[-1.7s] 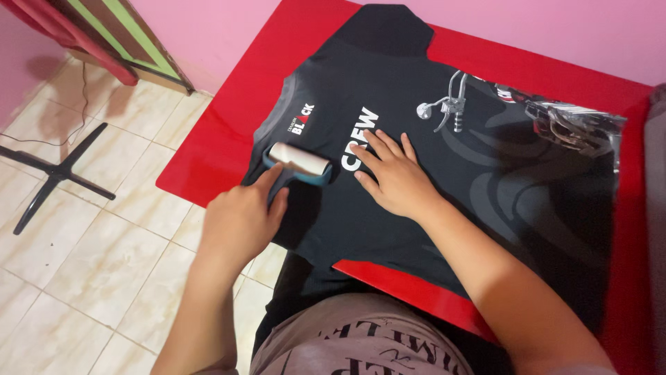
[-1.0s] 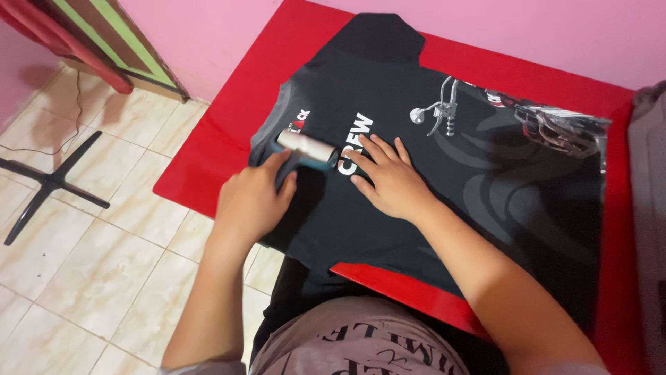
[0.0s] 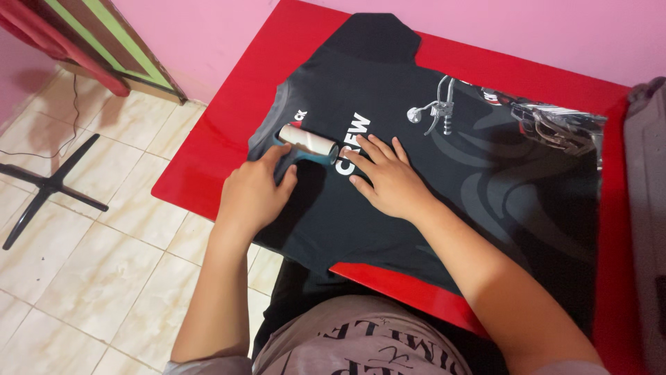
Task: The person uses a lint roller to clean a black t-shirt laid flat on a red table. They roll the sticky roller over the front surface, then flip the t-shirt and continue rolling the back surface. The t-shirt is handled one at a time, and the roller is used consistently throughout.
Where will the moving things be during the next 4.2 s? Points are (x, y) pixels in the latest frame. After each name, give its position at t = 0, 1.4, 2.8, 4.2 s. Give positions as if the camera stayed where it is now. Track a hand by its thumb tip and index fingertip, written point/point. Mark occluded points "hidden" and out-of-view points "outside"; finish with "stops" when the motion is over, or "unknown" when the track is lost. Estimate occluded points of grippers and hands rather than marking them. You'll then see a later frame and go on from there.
lint roller with blue handle: (305, 147) (315, 131) (332, 106) (359, 56)
left hand: (293, 168)/(286, 149) (305, 151)/(296, 131) (321, 118)/(312, 103) (352, 73)/(344, 58)

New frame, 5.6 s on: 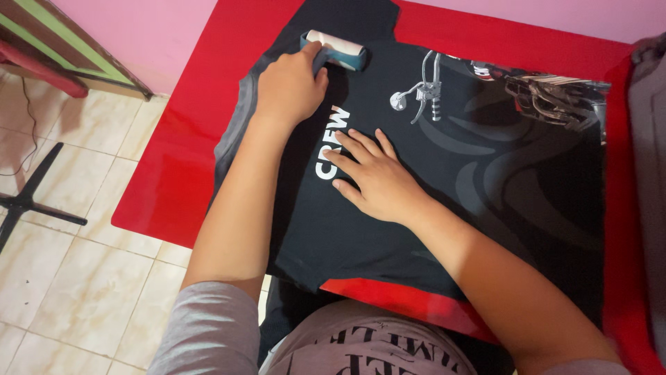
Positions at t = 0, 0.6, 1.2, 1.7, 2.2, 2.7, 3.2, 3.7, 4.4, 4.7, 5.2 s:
lint roller with blue handle: (331, 51) (330, 61) (322, 91) (310, 114) (304, 124) (302, 137) (304, 137) (306, 138) (299, 161) (304, 150) (294, 175)
left hand: (323, 72)/(317, 44) (322, 82)/(312, 61) (314, 113)/(302, 89) (303, 141)/(290, 119) (299, 155)/(286, 128) (295, 171)/(282, 144) (297, 171)/(284, 145) (298, 174)/(284, 146) (291, 195)/(278, 167) (296, 186)/(281, 156) (286, 211)/(271, 182)
right hand: (336, 184)/(325, 153) (336, 185)/(325, 155) (337, 187)/(325, 156) (339, 186)/(327, 157) (349, 169)/(349, 138) stops

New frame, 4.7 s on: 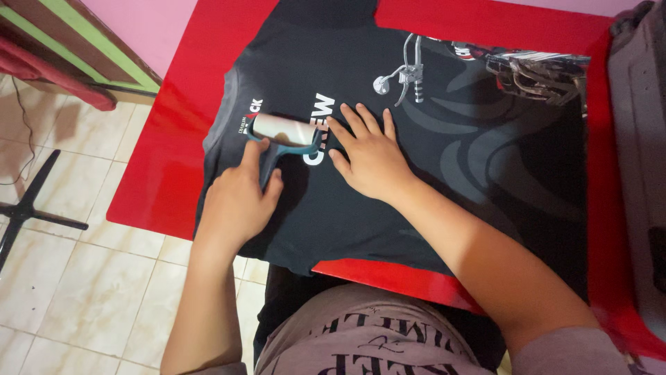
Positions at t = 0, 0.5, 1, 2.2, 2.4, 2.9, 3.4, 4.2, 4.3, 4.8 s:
lint roller with blue handle: (282, 136) (273, 162) (271, 170) (261, 203) (255, 227) (283, 207) (286, 189) (291, 171) (291, 169) (288, 161)
left hand: (276, 173)/(260, 144) (267, 197)/(251, 170) (263, 206)/(246, 178) (253, 244)/(239, 214) (247, 260)/(232, 229) (273, 245)/(260, 214) (282, 225)/(260, 196) (289, 204)/(270, 181) (289, 204)/(269, 181) (286, 194)/(267, 169)
right hand: (333, 155)/(331, 120) (332, 153)/(330, 120) (332, 154)/(331, 119) (332, 153)/(331, 119) (333, 153)/(332, 120) (332, 152)/(331, 119) (332, 152)/(331, 118) (334, 151)/(332, 118) (334, 151)/(332, 118) (342, 144)/(341, 113)

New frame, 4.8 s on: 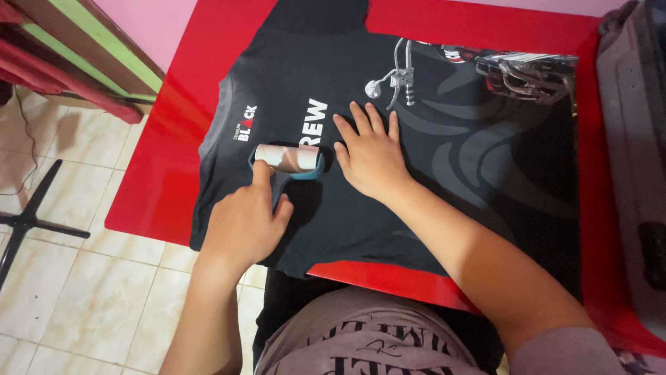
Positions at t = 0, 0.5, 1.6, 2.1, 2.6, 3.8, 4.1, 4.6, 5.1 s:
lint roller with blue handle: (285, 164) (291, 145) (300, 118) (300, 112) (302, 105) (311, 78) (325, 42) (352, 35) (341, 63)
left hand: (283, 196)/(265, 172) (289, 179)/(270, 154) (298, 151)/(281, 120) (298, 145)/(279, 118) (300, 137)/(280, 111) (310, 105)/(289, 72) (326, 67)/(310, 28) (352, 59)/(339, 28) (340, 88)/(328, 50)
right hand: (339, 146)/(338, 115) (340, 148)/(339, 116) (342, 146)/(342, 115) (340, 147)/(350, 111) (339, 148)/(350, 113) (341, 149)/(348, 114) (342, 149)/(349, 114) (345, 148)/(353, 112) (343, 148)/(363, 107)

